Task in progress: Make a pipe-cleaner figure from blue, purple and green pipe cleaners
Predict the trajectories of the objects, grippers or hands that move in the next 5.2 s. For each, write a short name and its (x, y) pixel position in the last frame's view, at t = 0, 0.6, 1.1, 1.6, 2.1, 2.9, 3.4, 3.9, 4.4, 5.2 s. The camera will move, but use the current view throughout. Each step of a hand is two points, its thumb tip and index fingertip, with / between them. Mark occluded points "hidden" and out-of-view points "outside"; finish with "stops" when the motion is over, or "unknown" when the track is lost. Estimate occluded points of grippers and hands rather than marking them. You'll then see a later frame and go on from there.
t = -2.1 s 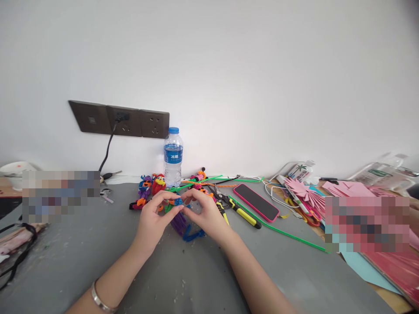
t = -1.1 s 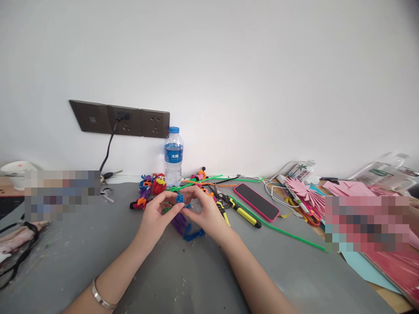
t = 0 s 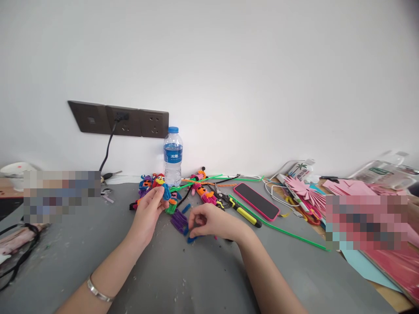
folded blue pipe-cleaner piece: (166, 192) (169, 193) (170, 194) (171, 194) (176, 196) (182, 202) (183, 205) (178, 201) (175, 200) (179, 202)
short blue pipe-cleaner segment: hidden hidden hidden (192, 237) (190, 224) (187, 200) (190, 200) hidden hidden hidden
left hand: (165, 187)/(164, 195) (167, 188)/(166, 197) (167, 188)/(166, 199) (168, 189)/(168, 198) (175, 193)/(175, 197) (182, 202)/(182, 202) (184, 203)/(181, 202) (180, 198)/(178, 196) (178, 198)/(177, 195) (181, 203)/(181, 199)
right hand: (190, 240)/(193, 231) (198, 234)/(196, 236) (199, 239)/(196, 240) (196, 243)/(194, 232) (191, 211)/(197, 209) (184, 205)/(190, 206) (189, 202)/(194, 204) (194, 211)/(200, 208) (197, 203)/(201, 205) (194, 199)/(197, 203)

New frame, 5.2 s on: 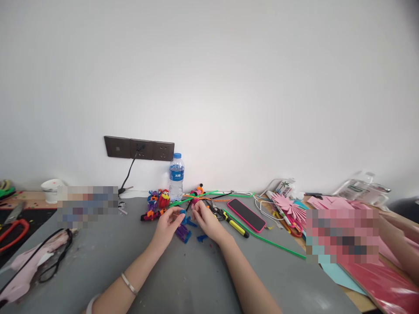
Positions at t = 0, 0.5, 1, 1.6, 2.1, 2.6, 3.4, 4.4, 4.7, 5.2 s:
folded blue pipe-cleaner piece: (183, 213) (180, 213) (187, 217) (187, 217) (190, 220) (190, 222) (190, 222) (185, 213) stops
left hand: (185, 214)/(184, 211) (184, 213)/(184, 211) (186, 217)/(188, 215) (186, 217)/(188, 215) (190, 220)/(191, 219) (191, 222)/(192, 219) (192, 221)/(192, 220) (183, 210)/(183, 207) (184, 210)/(183, 207) (185, 213)/(184, 208)
right hand: (194, 211)/(196, 214) (193, 207)/(196, 215) (193, 206)/(196, 210) (192, 206)/(189, 208) (191, 209)/(192, 211) (191, 212)/(192, 212) (193, 208)/(195, 209) (193, 208)/(198, 218) (195, 207)/(190, 203) (188, 212)/(186, 208)

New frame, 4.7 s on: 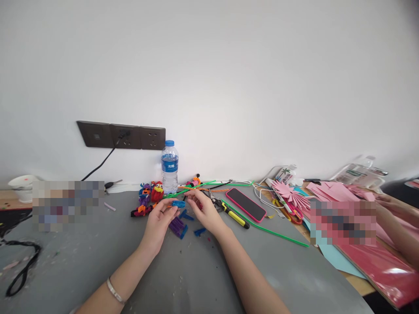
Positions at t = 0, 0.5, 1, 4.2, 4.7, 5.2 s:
folded blue pipe-cleaner piece: (179, 205) (180, 206) (182, 206) (184, 212) (182, 209) (175, 203)
pink hot glue gun: hidden hidden hidden hidden (24, 244) (170, 181)
left hand: (177, 205)/(177, 202) (179, 208)/(178, 202) (181, 211)/(179, 206) (183, 213)/(182, 211) (180, 211)/(179, 208) (170, 200)/(167, 197)
right hand: (190, 200)/(184, 197) (182, 207)/(180, 203) (181, 206)/(179, 200) unknown

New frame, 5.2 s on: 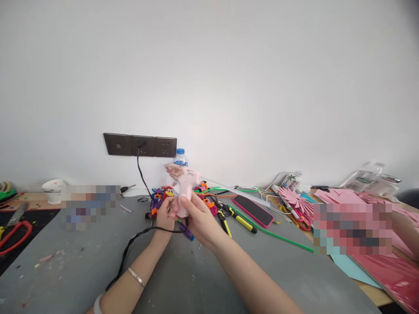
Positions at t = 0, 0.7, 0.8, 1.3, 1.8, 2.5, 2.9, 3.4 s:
folded blue pipe-cleaner piece: (186, 206) (178, 199) stops
pink hot glue gun: (185, 185) (208, 205) stops
right hand: (182, 197)/(181, 204) (210, 206)/(199, 211) (209, 206)/(199, 214) (206, 207)/(198, 218) (205, 208)/(198, 218) (207, 208)/(200, 219) stops

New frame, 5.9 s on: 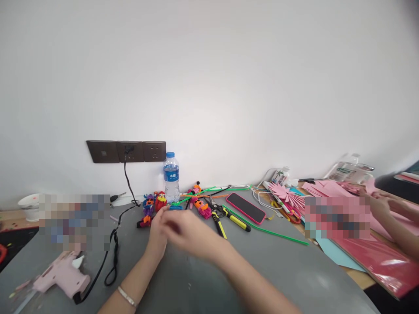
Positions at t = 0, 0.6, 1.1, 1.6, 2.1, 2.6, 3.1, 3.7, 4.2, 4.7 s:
folded blue pipe-cleaner piece: (175, 207) (174, 208) (176, 210) (179, 212) (182, 215) (182, 214) stops
short blue pipe-cleaner segment: hidden hidden hidden (191, 203) (186, 208) (185, 212) (184, 212) hidden hidden hidden
left hand: (177, 211)/(174, 209) (175, 209)/(171, 207) (177, 210)/(174, 209) (178, 214)/(177, 212) (182, 216)/(182, 213) (182, 216)/(181, 213) (181, 216)/(180, 213) stops
right hand: (163, 230)/(160, 237) (188, 221)/(187, 220) (189, 216)/(188, 217) (196, 204)/(195, 206) (188, 206)/(189, 209) (186, 210)/(187, 213) (186, 210)/(187, 214) (189, 203)/(189, 204) (186, 210)/(187, 213) (187, 210)/(186, 214)

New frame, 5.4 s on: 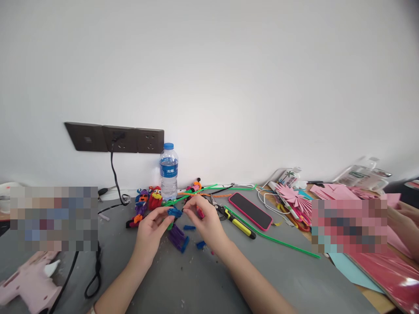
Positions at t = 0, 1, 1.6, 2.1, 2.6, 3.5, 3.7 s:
right hand: (186, 209)/(186, 213) (180, 216)/(187, 217) (182, 213)/(182, 207) (182, 215)/(181, 204) (183, 215)/(185, 211) (184, 215)/(183, 203) (184, 215)/(185, 210)

